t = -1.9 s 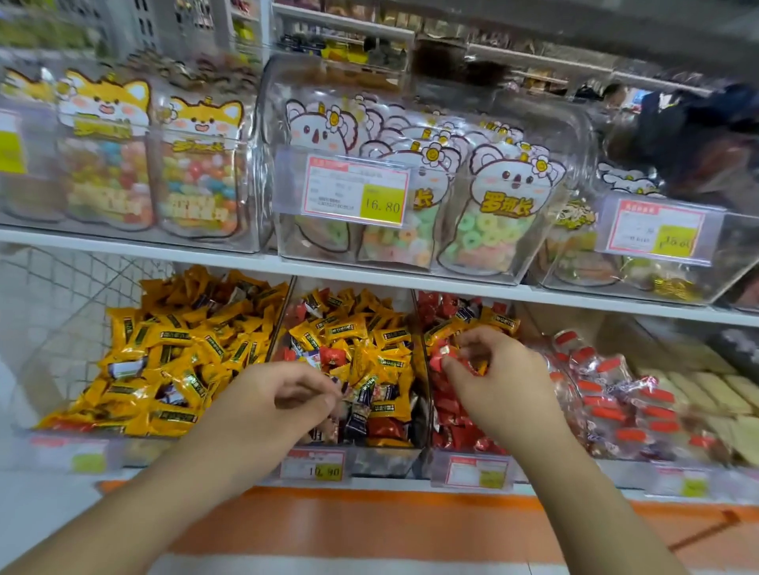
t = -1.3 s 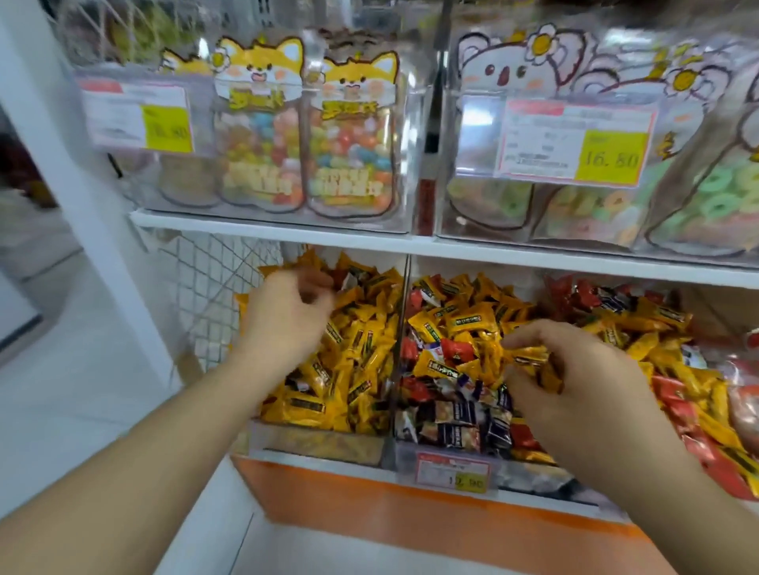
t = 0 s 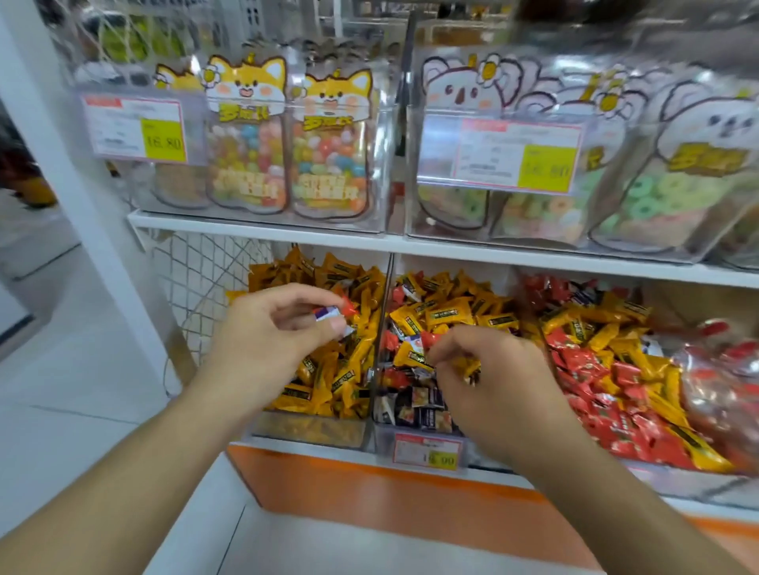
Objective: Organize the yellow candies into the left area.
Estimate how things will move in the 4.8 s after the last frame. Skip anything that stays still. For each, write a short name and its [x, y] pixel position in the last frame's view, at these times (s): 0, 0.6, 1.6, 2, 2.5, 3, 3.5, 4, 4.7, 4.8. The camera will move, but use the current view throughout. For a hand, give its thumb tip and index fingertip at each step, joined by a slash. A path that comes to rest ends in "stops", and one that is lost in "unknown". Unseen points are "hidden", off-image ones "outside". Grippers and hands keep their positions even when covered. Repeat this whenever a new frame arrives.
purple and white wrapped candy: [331, 318] [370, 331] hidden hidden hidden hidden hidden hidden hidden hidden
red wrapped candy: [347, 308] [384, 317] hidden hidden hidden hidden hidden hidden hidden hidden
purple and white wrapped candy: hidden hidden hidden hidden hidden [332, 280] [354, 325] [426, 353] [483, 387] [480, 387]
left hand: [346, 322]/[347, 304] [384, 330]/[383, 311] [454, 365]/[455, 359] [405, 345]/[409, 327] [355, 290]/[348, 267] [345, 281]/[346, 273] [377, 330]/[376, 319] [447, 359]/[435, 349] [306, 297]/[312, 287] [306, 300]/[309, 284]
right hand: [445, 365]/[429, 364] [431, 372]/[418, 333] [608, 366]/[613, 329] [537, 358]/[527, 334] [473, 374]/[457, 358] [464, 368]/[450, 355] [406, 380]/[411, 335] [491, 369]/[487, 346] [449, 381]/[434, 360] [447, 384]/[431, 363]

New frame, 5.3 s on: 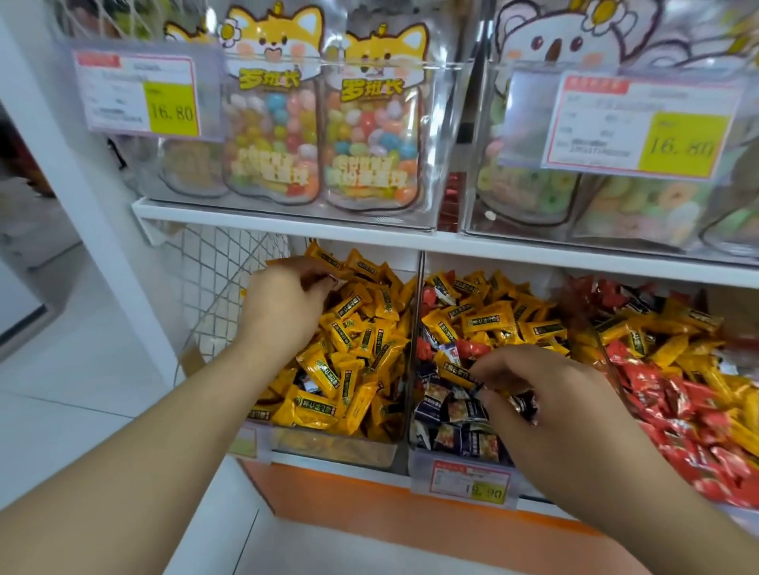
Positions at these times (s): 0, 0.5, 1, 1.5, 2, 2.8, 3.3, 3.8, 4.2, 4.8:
purple and white wrapped candy: hidden [490, 373] [545, 412] [512, 401] [503, 402] [506, 405] [493, 402] stops
purple and white wrapped candy: hidden hidden hidden hidden [313, 383] [313, 383] [313, 383] [315, 375] [317, 379] [330, 360]
left hand: [329, 277]/[334, 271] [479, 362]/[470, 364] [364, 301]/[363, 287] [328, 276]/[327, 271] [343, 363]/[345, 331] [324, 307]/[333, 295] [331, 388]/[337, 348] [328, 381]/[320, 363] [315, 383]/[326, 355] [318, 330]/[327, 327]
right hand: [485, 404]/[467, 384] [481, 400]/[486, 356] [515, 400]/[498, 369] [482, 395]/[464, 372] [478, 404]/[460, 385] [480, 407]/[461, 398] [472, 405]/[454, 398] [470, 397]/[453, 389] stops

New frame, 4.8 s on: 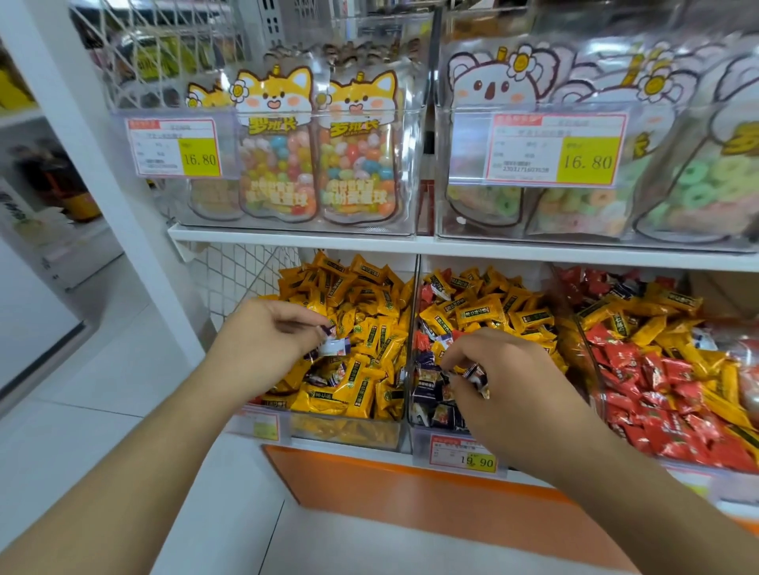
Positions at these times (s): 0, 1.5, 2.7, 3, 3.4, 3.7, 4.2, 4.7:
purple and white wrapped candy: hidden hidden hidden [347, 276] [347, 276] [355, 277] [381, 286] [467, 350]
left hand: [325, 327]/[333, 324] [384, 397]/[375, 358] [380, 357]/[370, 333] [347, 313]/[338, 277] [354, 313]/[355, 295] [366, 279]/[363, 260] [385, 293]/[385, 279] [371, 334]/[366, 330]
right hand: [457, 374]/[443, 366] [465, 370]/[449, 357] [466, 369]/[449, 354] [466, 369]/[448, 355] [466, 373]/[446, 358] [463, 370]/[443, 355] [471, 358]/[452, 330] [472, 363]/[465, 335]

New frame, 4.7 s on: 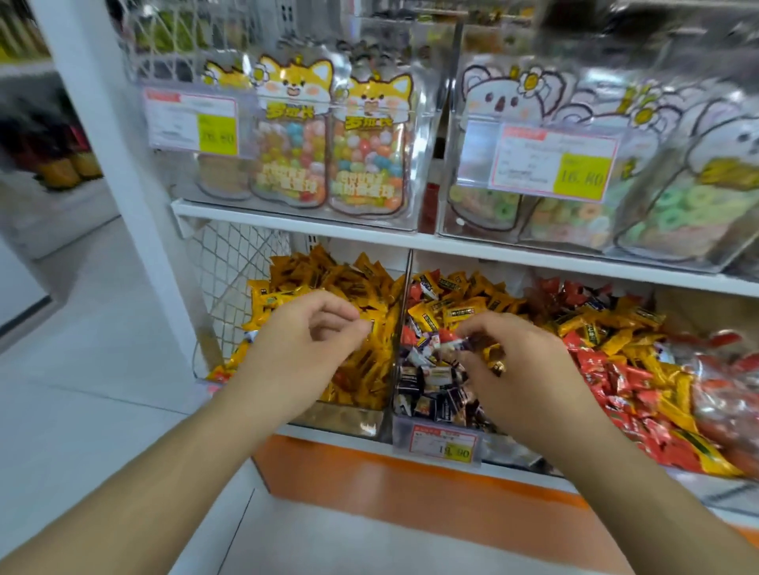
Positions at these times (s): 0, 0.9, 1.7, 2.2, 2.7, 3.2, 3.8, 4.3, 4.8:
red wrapped candy: [341, 367] [352, 346] hidden hidden hidden hidden hidden hidden hidden
left hand: [366, 323]/[361, 318] [347, 337]/[350, 341] [439, 345]/[454, 341] [280, 349]/[295, 333] [322, 380]/[318, 345] [324, 376]/[330, 343] [370, 334]/[368, 288] [314, 366]/[324, 340] [343, 323]/[341, 278]
right hand: [458, 357]/[454, 331] [452, 355]/[436, 336] [605, 364]/[608, 339] [471, 351]/[455, 334] [382, 345]/[365, 330] [398, 348]/[380, 334] [422, 342]/[405, 331] [415, 346]/[401, 337] [417, 350]/[401, 341]

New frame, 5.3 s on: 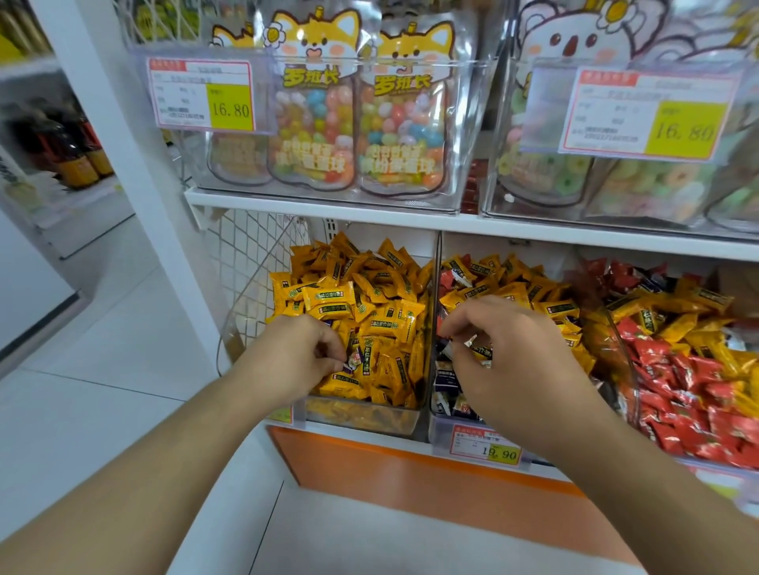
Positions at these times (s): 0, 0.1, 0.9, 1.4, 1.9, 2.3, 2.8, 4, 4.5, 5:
purple and white wrapped candy: [353, 359] [353, 359] [356, 364] [358, 367] [451, 333] hidden hidden hidden hidden hidden
red wrapped candy: [257, 377] [257, 377] [257, 377] [257, 377] [257, 377] [257, 377] [257, 377] [372, 354] hidden hidden
left hand: [342, 361]/[346, 362] [342, 352]/[346, 358] [357, 355]/[367, 348] [353, 357]/[356, 362] [437, 328]/[440, 323] [359, 357]/[367, 346] [220, 376]/[240, 365] [359, 343]/[354, 341] [537, 362]/[542, 372] [356, 358]/[362, 357]
right hand: [458, 344]/[439, 338] [459, 345]/[439, 338] [492, 341]/[481, 326] [481, 345]/[467, 338] [438, 350]/[434, 316] [469, 344]/[470, 315] [309, 356]/[296, 337] [358, 386]/[358, 349] [676, 351]/[685, 325] [488, 330]/[483, 316]

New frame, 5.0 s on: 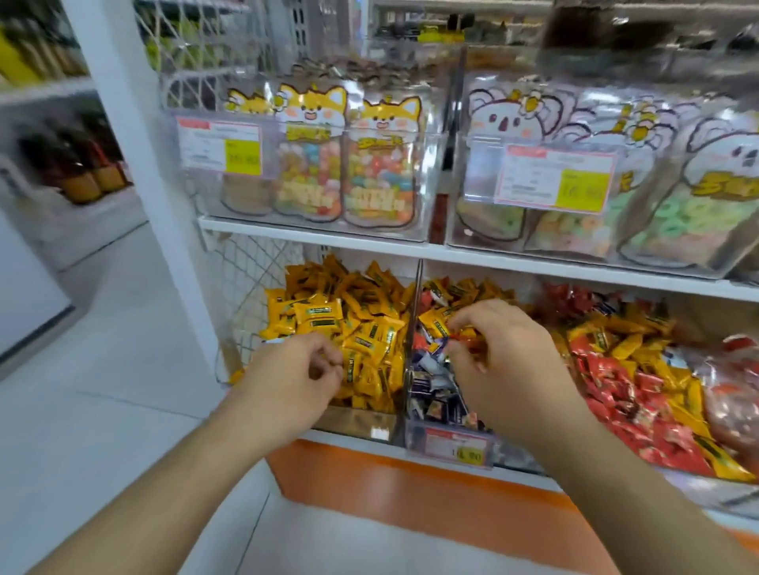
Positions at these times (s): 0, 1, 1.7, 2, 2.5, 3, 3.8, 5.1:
purple and white wrapped candy: [283, 348] [292, 354] [276, 352] [273, 356] [277, 353] [340, 347] hidden hidden
purple and white wrapped candy: [306, 358] [308, 357] [309, 360] [305, 360] [305, 365] [356, 329] hidden hidden
left hand: [340, 365]/[345, 365] [281, 364]/[289, 344] [278, 348]/[281, 345] [275, 356]/[277, 351] [279, 353]/[283, 345] [344, 350]/[334, 334] [297, 361]/[308, 339] [370, 337]/[374, 322]
right hand: [453, 342]/[449, 331] [314, 365]/[295, 337] [318, 365]/[300, 340] [308, 371]/[295, 348] [314, 372]/[300, 370] [353, 332]/[345, 326] [434, 324]/[415, 305] [400, 335]/[398, 331]

